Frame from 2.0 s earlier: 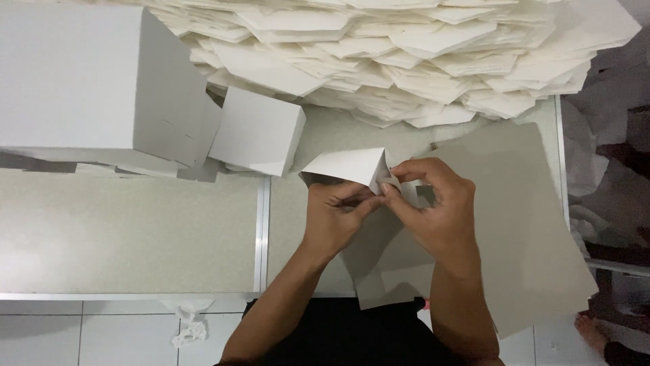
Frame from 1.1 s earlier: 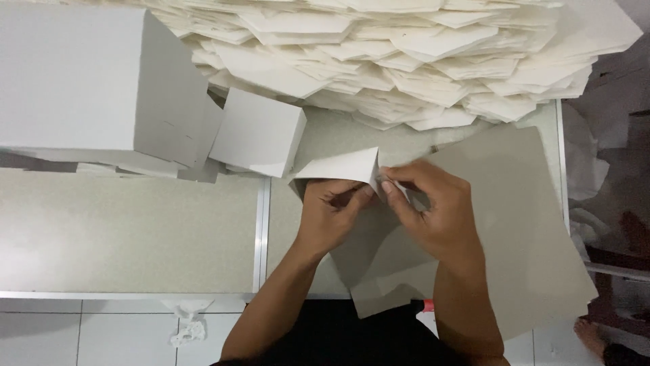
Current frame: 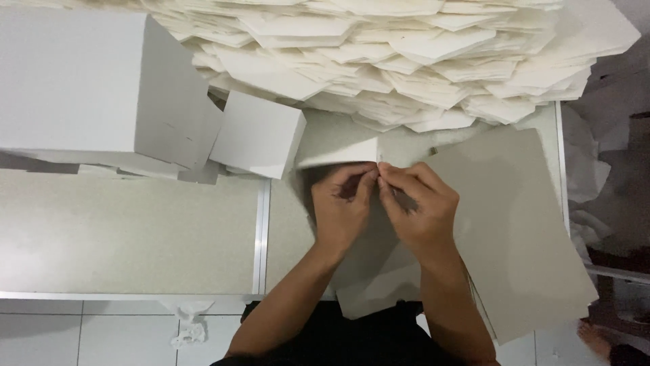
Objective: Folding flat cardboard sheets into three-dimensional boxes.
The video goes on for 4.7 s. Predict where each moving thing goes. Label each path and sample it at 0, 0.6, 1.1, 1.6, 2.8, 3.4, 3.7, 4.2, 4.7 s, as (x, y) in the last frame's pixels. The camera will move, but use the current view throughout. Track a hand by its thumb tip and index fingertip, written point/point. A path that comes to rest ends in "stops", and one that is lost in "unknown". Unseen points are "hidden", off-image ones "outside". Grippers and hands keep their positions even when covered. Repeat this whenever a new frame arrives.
white and gray cardboard box blank: (370, 211) (367, 209) (368, 201) (363, 198) (364, 205) (389, 181) (381, 176) (371, 185) (370, 186)
left hand: (375, 170)/(375, 170) (350, 154)/(350, 150) (391, 172)/(375, 159) (385, 181)/(383, 170) (410, 216)/(407, 215) (390, 179)/(386, 181) (392, 186)/(381, 187) (383, 181)/(383, 185) (383, 177)/(383, 177)
right hand: (379, 176)/(376, 171) (392, 196)/(420, 155) (402, 201)/(402, 194) (389, 199)/(387, 200) (397, 176)/(396, 158) (438, 181)/(449, 171) (406, 199)/(427, 187) (398, 194)/(408, 190) (392, 191)/(403, 188)

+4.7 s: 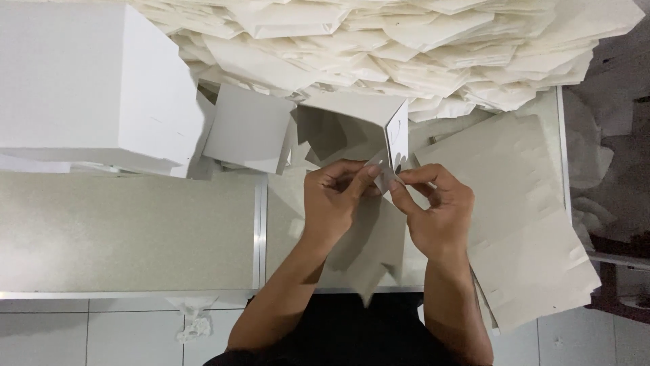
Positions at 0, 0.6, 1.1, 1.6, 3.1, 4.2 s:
white and gray cardboard box blank: (366, 178) (359, 167) (352, 167) (345, 157) (355, 160) (402, 191)
left hand: (379, 168)/(379, 168) (378, 166)/(378, 164) (376, 165)/(378, 168) (379, 172)/(379, 168) (376, 169)/(375, 167) (343, 184)/(321, 153)
right hand: (388, 182)/(400, 179) (388, 182)/(400, 173) (384, 179)/(387, 172) (380, 174)/(383, 168) (376, 173)/(396, 162) (428, 181)/(440, 147)

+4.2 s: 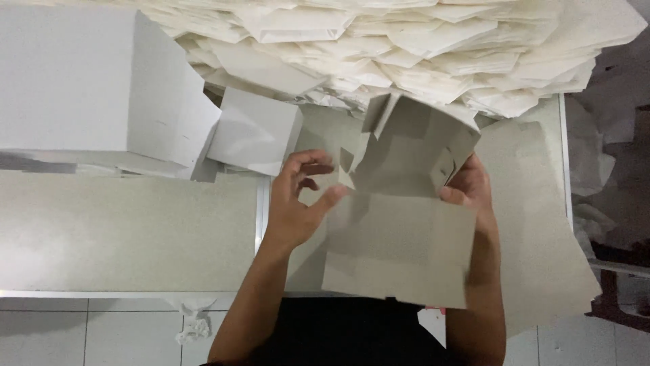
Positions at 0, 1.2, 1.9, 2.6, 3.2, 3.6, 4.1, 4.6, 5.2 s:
white and gray cardboard box blank: (404, 195) (386, 195) (384, 198) stops
left hand: (346, 188)/(325, 157) (365, 198)/(363, 166) (357, 174)/(356, 154) (367, 172)/(364, 169) (375, 178)/(369, 172) (367, 171)/(364, 163) (365, 167)/(360, 161) (368, 166)/(363, 158) (364, 170)/(357, 166)
right hand: (430, 186)/(442, 152) (396, 152)/(398, 155) (372, 171)/(374, 168) (375, 174)/(375, 169) (372, 170)/(378, 167) (374, 167)/(373, 162) (370, 173)/(369, 163) (366, 172)/(367, 164) (363, 171)/(366, 169)

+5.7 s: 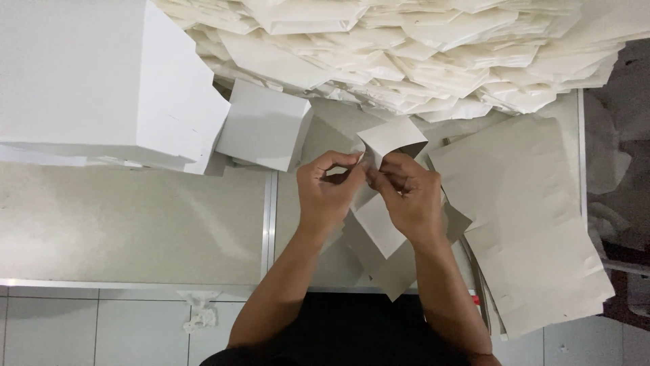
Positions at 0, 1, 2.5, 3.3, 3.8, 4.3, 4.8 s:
white and gray cardboard box blank: (388, 195) (389, 197) (390, 196) (388, 199) (393, 194) (418, 179) (414, 176)
left hand: (366, 164)/(360, 161) (371, 164)/(366, 168) (377, 168)/(368, 162) (380, 165)/(372, 165) (375, 162)/(371, 163) (378, 145)/(368, 150) (368, 135)/(368, 134)
right hand: (367, 171)/(372, 167) (371, 174)/(366, 161) (382, 172)/(388, 169) (384, 171)/(390, 168) (378, 169)/(384, 176) (395, 153)/(392, 152) (385, 142)/(380, 143)

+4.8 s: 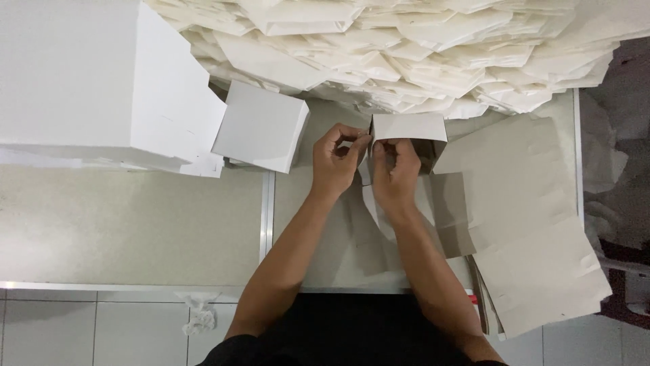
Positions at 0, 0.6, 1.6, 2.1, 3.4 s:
white and gray cardboard box blank: (411, 175) (413, 176) (405, 182) (405, 180) (393, 176)
left hand: (365, 134)/(364, 134) (377, 146)/(357, 144) (360, 149)/(358, 152) (358, 144)/(348, 134) (384, 182)/(361, 165)
right hand: (382, 141)/(377, 143) (379, 145)/(376, 145) (376, 146)/(370, 145) (362, 157)/(361, 140) (410, 138)/(399, 138)

